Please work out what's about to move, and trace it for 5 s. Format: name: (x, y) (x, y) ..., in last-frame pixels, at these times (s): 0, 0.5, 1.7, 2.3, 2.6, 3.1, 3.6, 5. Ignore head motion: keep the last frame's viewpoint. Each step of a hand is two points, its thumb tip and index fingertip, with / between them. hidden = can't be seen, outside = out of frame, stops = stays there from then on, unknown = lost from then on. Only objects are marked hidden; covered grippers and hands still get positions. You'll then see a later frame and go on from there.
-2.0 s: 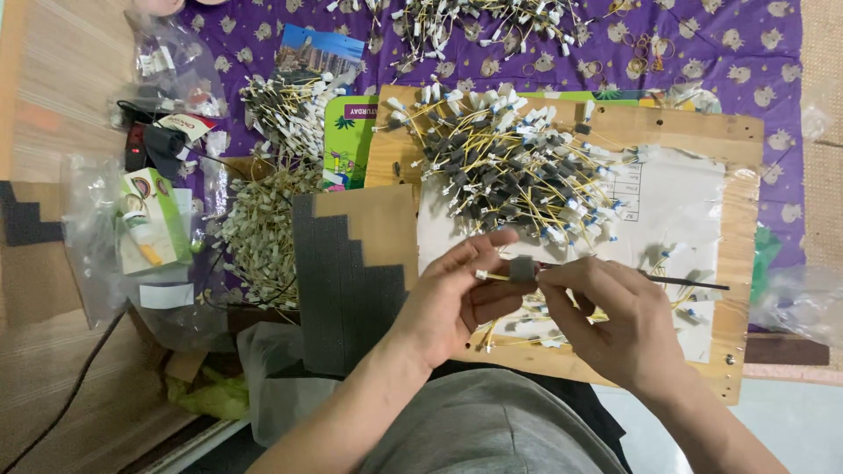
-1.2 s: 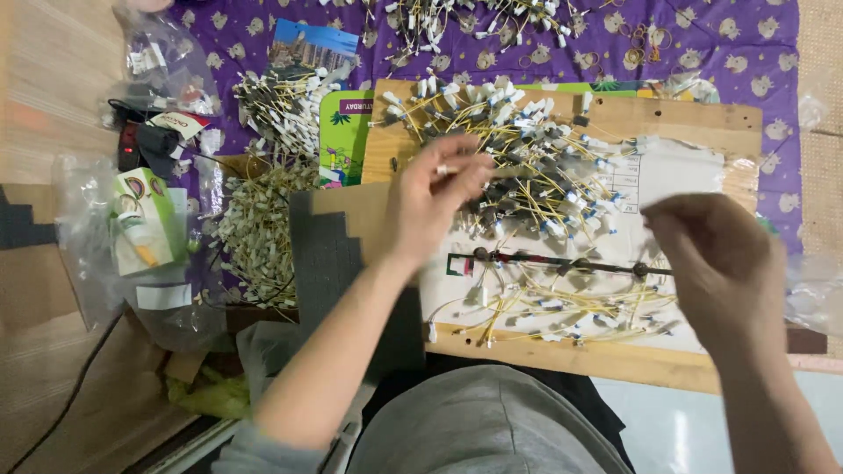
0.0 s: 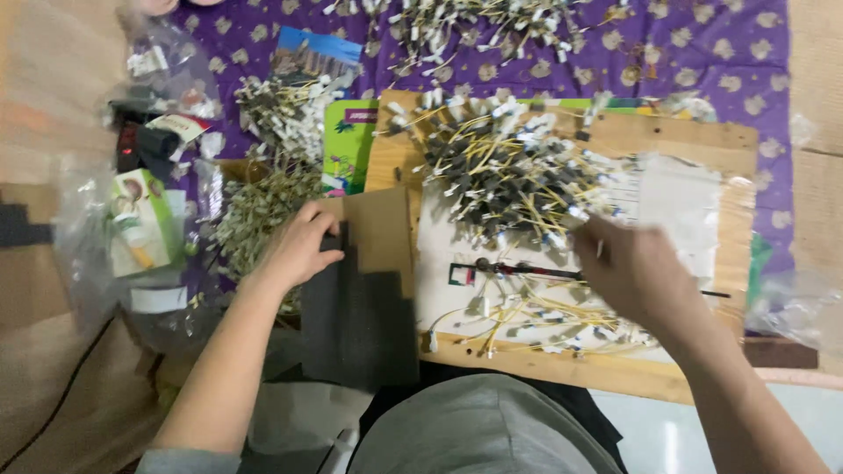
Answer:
small gray foam strip: hidden (322, 242) (504, 284) (520, 280) (518, 273) (533, 262) (532, 277) hidden
left hand: (340, 256)/(334, 237) (338, 249)/(317, 239) (490, 301)/(493, 287) (519, 292)/(513, 287) (527, 272)/(514, 277) (482, 241)/(542, 262) (522, 288)/(525, 254) (322, 227)/(329, 197)
right hand: (580, 248)/(584, 241) (537, 304)/(547, 303) (544, 273)/(531, 264) (542, 274)/(530, 265) (548, 282)/(533, 268) (560, 284)/(552, 277) (557, 289)/(552, 288) (478, 302)/(493, 301)

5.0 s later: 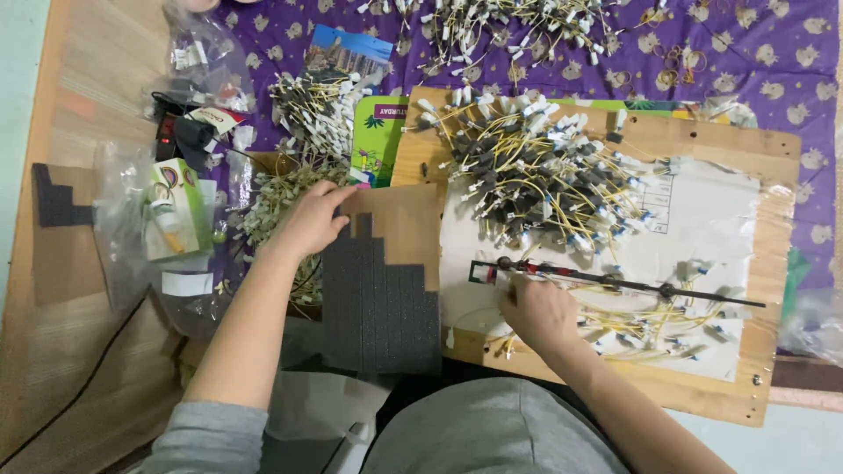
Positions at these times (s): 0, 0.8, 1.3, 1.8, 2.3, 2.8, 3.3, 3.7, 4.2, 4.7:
yellow wire with white connectors: hidden (549, 318) (542, 273) (545, 269) (546, 269) (546, 269) (545, 291) (547, 296) (543, 299) hidden
small gray foam strip: hidden hidden (333, 210) (540, 285) (542, 274) (548, 274) (546, 295) (550, 293) hidden hidden
left hand: (347, 220)/(356, 191) (346, 224)/(325, 220) (350, 208)/(333, 201) (537, 300)/(524, 300) (545, 281)/(528, 290) (512, 269)/(560, 275) (543, 308)/(543, 271) (518, 266)/(544, 249) (562, 318)/(572, 275) (386, 232)/(395, 203)
right hand: (497, 302)/(512, 301) (574, 327)/(566, 331) (568, 282)/(554, 272) (561, 280)/(550, 265) (563, 281)/(554, 266) (582, 278)/(576, 276) (577, 304)/(572, 306) (576, 307)/(572, 315) (569, 311)/(564, 320) (544, 343)/(539, 338)

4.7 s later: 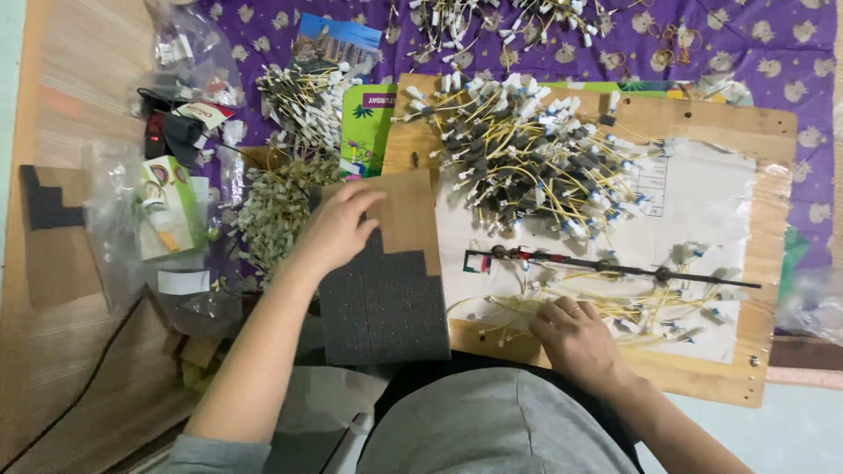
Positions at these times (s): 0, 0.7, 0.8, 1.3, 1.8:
yellow wire with white connectors: hidden (524, 258) (531, 255) (530, 255) (545, 254)
small gray foam strip: (355, 221) (351, 226) (346, 224) (464, 231) (539, 267)
left hand: (378, 226)/(386, 195) (363, 239)/(346, 225) (360, 236)/(338, 224) (459, 239)/(452, 219) (531, 275)/(528, 264)
right hand: (541, 332)/(536, 327) (536, 255)/(535, 255) (548, 262)/(545, 261) (538, 257)/(530, 252) (553, 265)/(549, 253)

